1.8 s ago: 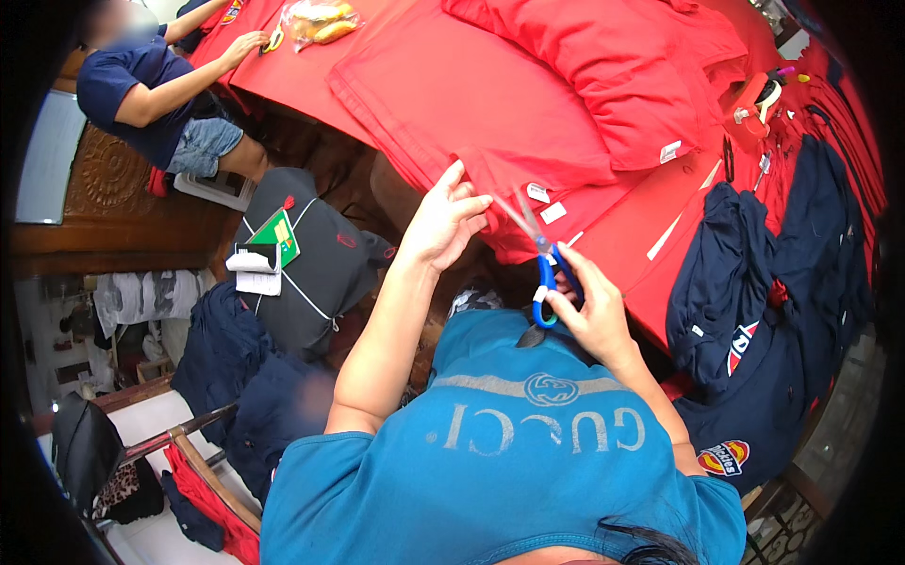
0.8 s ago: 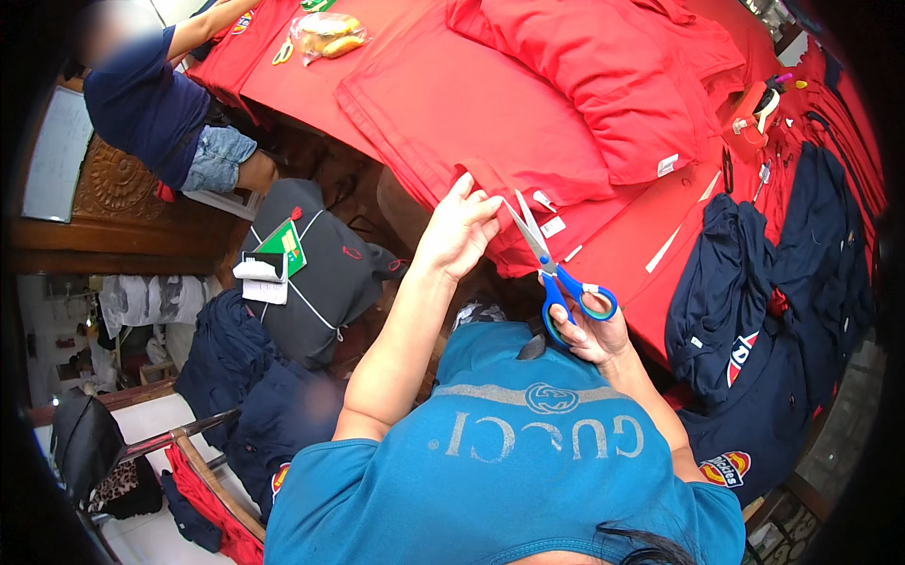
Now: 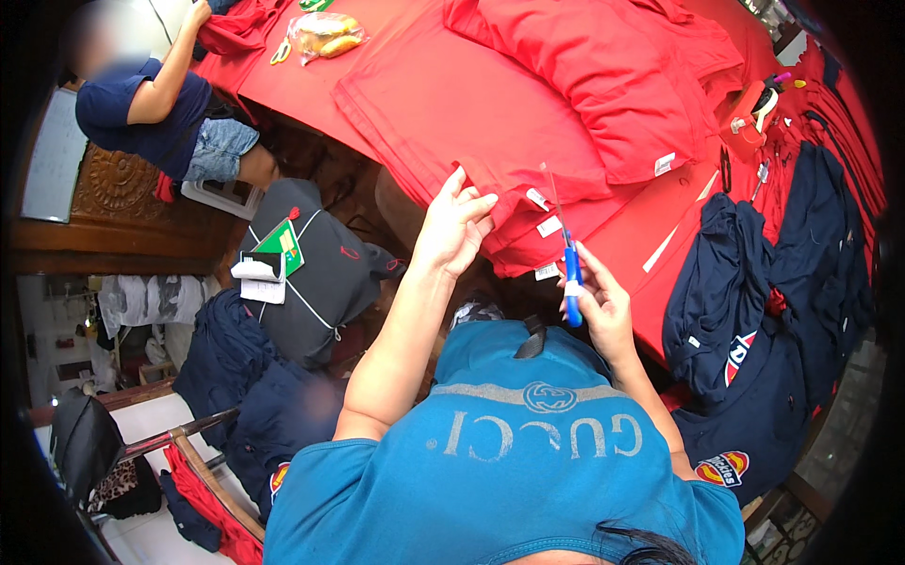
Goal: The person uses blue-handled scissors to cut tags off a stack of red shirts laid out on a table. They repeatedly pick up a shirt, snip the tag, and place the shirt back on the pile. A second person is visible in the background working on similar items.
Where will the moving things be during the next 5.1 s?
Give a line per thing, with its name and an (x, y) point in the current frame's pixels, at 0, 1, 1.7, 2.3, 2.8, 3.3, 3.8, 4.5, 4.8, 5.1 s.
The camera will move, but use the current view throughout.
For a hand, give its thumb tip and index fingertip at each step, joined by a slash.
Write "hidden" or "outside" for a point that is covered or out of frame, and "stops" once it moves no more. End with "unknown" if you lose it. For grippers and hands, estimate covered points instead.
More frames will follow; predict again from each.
blue-handled scissors: (568, 251) (561, 231) (560, 227) (501, 152) (489, 147) (458, 141) (444, 131) (443, 123) (452, 108) (451, 118)
red shirt: (470, 116) (466, 138) (472, 136) (465, 126) (463, 117) (453, 100) (449, 93) (448, 81) (458, 93) (462, 96)
left hand: (491, 199)/(477, 165) (514, 228)/(525, 226) (393, 125)/(411, 122) (396, 126)/(397, 127) (356, 83)/(369, 84) (398, 111)/(399, 115) (403, 111)/(403, 100) (391, 96)/(392, 83) (385, 101)/(377, 81) (385, 101)/(372, 83)
right hand: (569, 295)/(573, 247) (555, 279)/(570, 227) (567, 255)/(566, 218) (507, 180)/(509, 148) (501, 179)/(497, 146) (474, 167)/(471, 131) (460, 156)/(456, 124) (462, 147)/(454, 126) (461, 132)/(462, 111) (464, 145)/(463, 112)

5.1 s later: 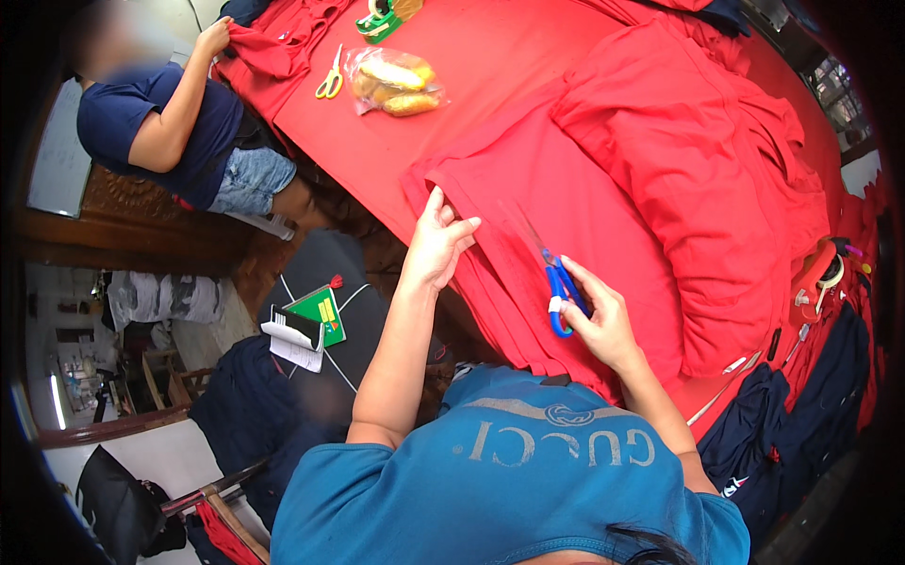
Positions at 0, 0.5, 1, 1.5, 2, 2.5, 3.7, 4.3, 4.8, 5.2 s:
blue-handled scissors: (552, 266) (543, 254) (529, 260) (540, 252) (539, 255) (535, 248) (523, 237) (521, 232) (554, 215) (542, 211)
red shirt: (563, 230) (563, 224) (565, 223) (566, 221) (565, 224) (566, 223) (564, 216) (565, 214) (573, 206) (573, 212)
left hand: (474, 219)/(453, 177) (462, 196)/(468, 188) (481, 212)/(480, 186) (484, 213)/(486, 190) (490, 219)/(492, 192) (494, 224)/(494, 191) (472, 196)/(472, 181) (485, 200)/(479, 183) (477, 190)/(471, 159) (468, 188)/(461, 160)
right hand: (561, 306)/(565, 260) (552, 300)/(561, 254) (552, 299)/(537, 262) (553, 297)/(559, 251) (555, 295)/(557, 253) (553, 287)/(554, 246) (541, 279)/(543, 234) (545, 267)/(541, 225) (562, 260)/(559, 219) (561, 252)/(553, 215)

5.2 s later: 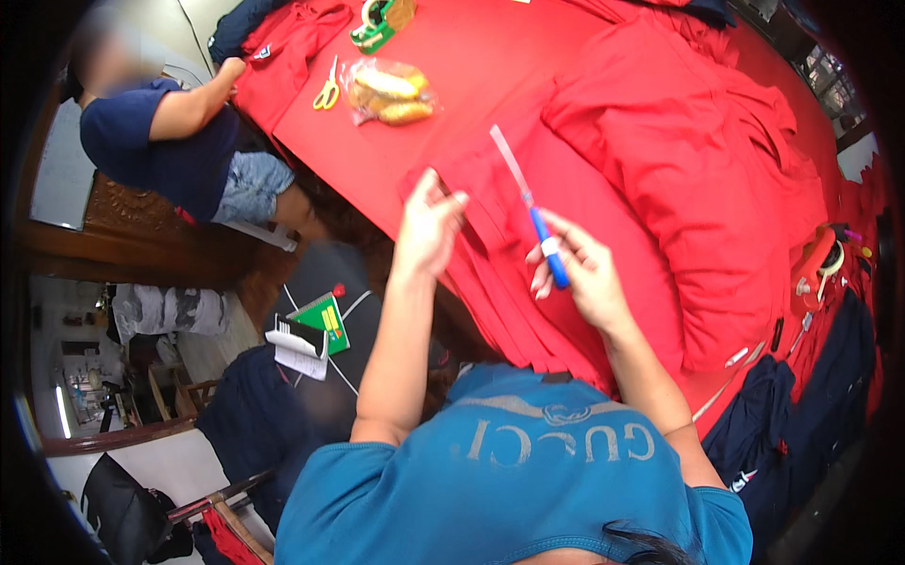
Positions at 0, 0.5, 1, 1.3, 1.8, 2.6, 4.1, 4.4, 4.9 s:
blue-handled scissors: (533, 212) (629, 392) (609, 399) (592, 397) (609, 401) (762, 386) (691, 399) stops
red shirt: (566, 212) (560, 243) (559, 241) (551, 233) (558, 229) (691, 195) stops
red shirt: hidden hidden hidden hidden hidden (558, 286) (574, 296) (582, 277) (582, 277)
left hand: (460, 193)/(452, 167) (440, 179)/(424, 172) (452, 180)/(416, 166) (453, 194)/(426, 176) (427, 166)/(412, 150) (558, 221)/(539, 206) (549, 356)/(542, 358) (624, 334)/(630, 318) (693, 238)/(721, 187)
right hand: (553, 251)/(544, 216) (626, 423)/(639, 369) (613, 420)/(623, 392) (597, 419)/(610, 393) (608, 424)/(619, 399) (739, 397)/(761, 373) (702, 405)/(705, 391) (764, 217)/(765, 204) (710, 261)/(716, 254)

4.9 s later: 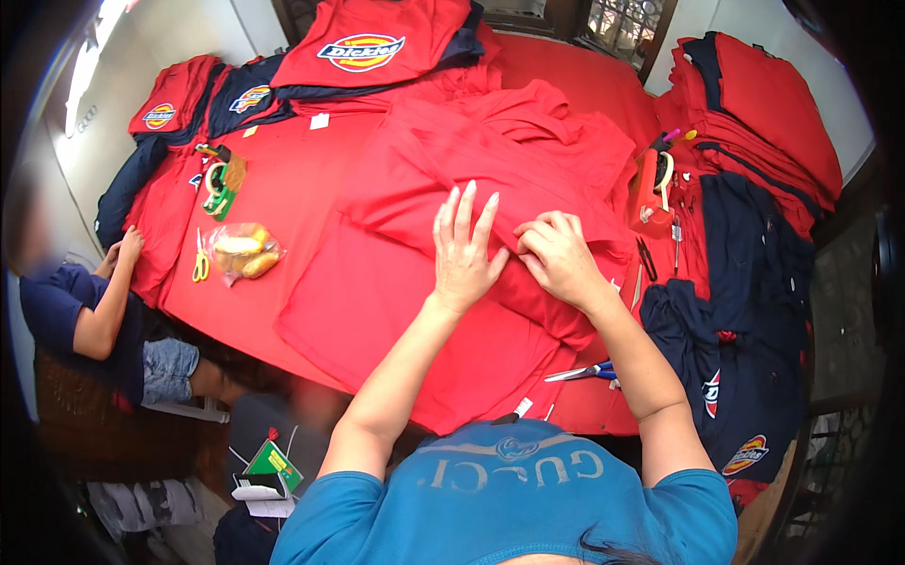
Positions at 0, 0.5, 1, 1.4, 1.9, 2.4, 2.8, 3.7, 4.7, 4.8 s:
blue-handled scissors: (595, 371) (595, 371) (595, 371) (595, 371) (595, 371) (595, 371) (599, 372) (549, 431) (558, 429) (551, 434)
red shirt: (403, 325) (403, 325) (403, 325) (403, 325) (403, 325) (417, 343) (420, 342) (424, 357) (433, 380) (432, 376)
small piece of masking tape: hidden hidden (664, 204) (650, 188) (506, 201) stops
left hand: (505, 249)/(494, 198) (504, 214)/(492, 175) (494, 209)/(492, 166) (483, 201)/(472, 168) (388, 356)/(379, 337) (415, 409)/(419, 419) (449, 410)/(442, 424) (486, 429)/(482, 431) (477, 435)/(474, 440) (467, 426)/(473, 428)
right hand: (524, 257)/(525, 248) (671, 197)/(674, 204) (669, 207)/(670, 205) (650, 196)/(656, 181) (513, 198)/(528, 179) (623, 353)/(615, 343) (626, 380)/(613, 357) (569, 452)/(553, 429) (570, 460)/(568, 424) (564, 465)/(562, 428)

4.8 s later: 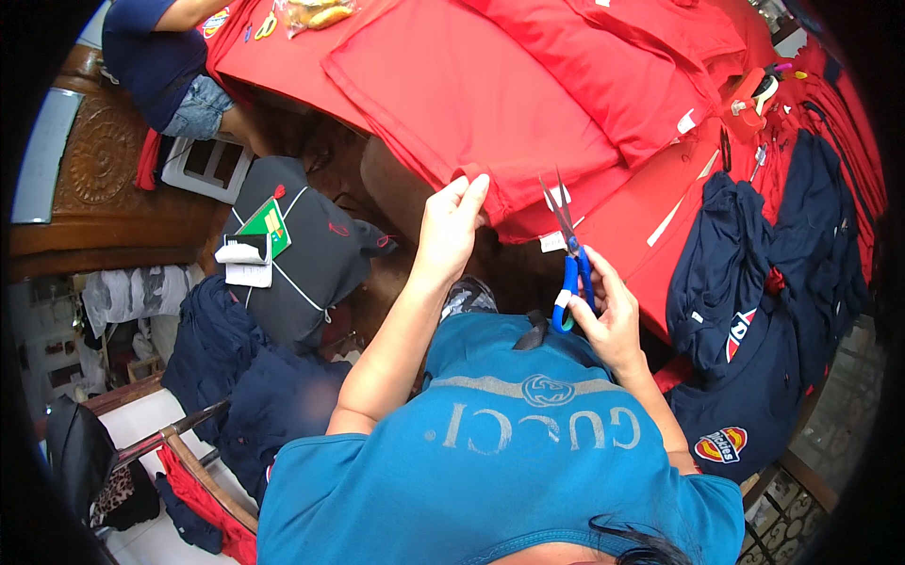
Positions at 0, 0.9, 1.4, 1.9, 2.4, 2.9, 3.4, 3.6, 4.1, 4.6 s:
blue-handled scissors: (573, 249) (556, 236) (561, 241) (554, 240) (552, 250) (552, 243) (578, 249) (577, 254) (555, 200) (557, 215)
left hand: (486, 188)/(490, 197) (513, 182)/(517, 160) (515, 181)/(520, 163) (515, 197)/(521, 179) (510, 202)/(516, 184) (513, 208)/(520, 189) (475, 183)/(497, 184) (473, 181)/(495, 175) (513, 212)/(525, 221) (374, 83)/(381, 83)
right hand: (570, 299)/(586, 250) (562, 283)/(581, 233) (561, 295)/(563, 250) (560, 287)/(577, 238) (569, 297)/(564, 257) (566, 293)/(569, 250) (584, 294)/(589, 254) (582, 302)/(590, 259) (541, 250)/(577, 192) (568, 261)/(572, 215)

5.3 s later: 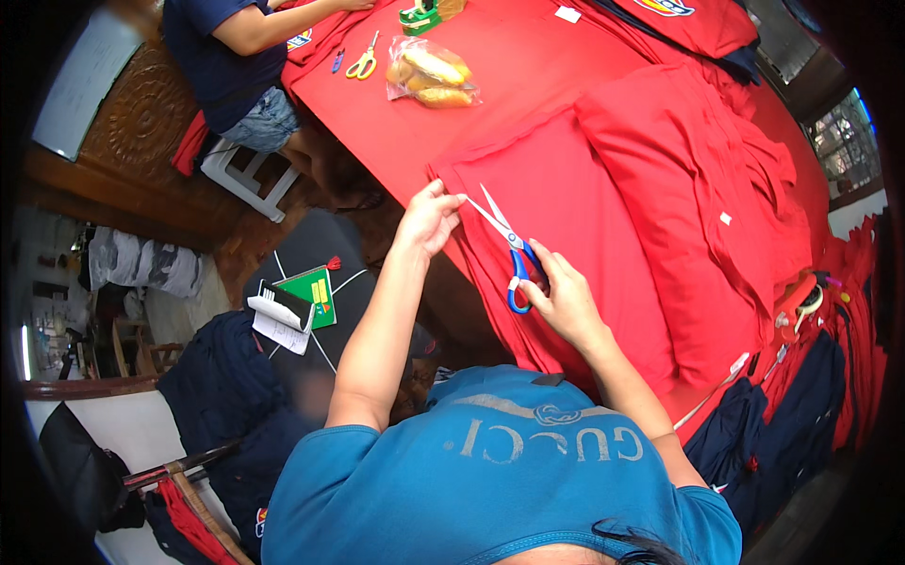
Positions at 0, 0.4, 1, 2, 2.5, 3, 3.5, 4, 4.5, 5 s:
blue-handled scissors: (515, 244) (506, 222) (513, 225) (551, 235) (538, 232) (560, 231) (543, 241) (537, 239) (603, 325) (789, 362)
red shirt: (559, 240) (559, 226) (562, 223) (578, 227) (580, 227) (580, 228) (578, 228) (575, 229) (544, 244) (575, 279)
left hand: (457, 193)/(461, 176) (472, 190)/(475, 171) (488, 195)/(486, 174) (477, 186)/(481, 184) (495, 197)/(500, 187) (494, 197)/(496, 189) (505, 211)/(506, 188) (508, 219)/(506, 191) (437, 185)/(414, 166) outside
right hand: (525, 286)/(535, 243) (516, 263)/(525, 221) (527, 264)/(531, 224) (562, 278)/(570, 233) (549, 277)/(559, 231) (568, 274)/(566, 238) (554, 283)/(562, 238) (552, 278)/(556, 239) (605, 372)/(618, 311) (768, 369)/(793, 351)

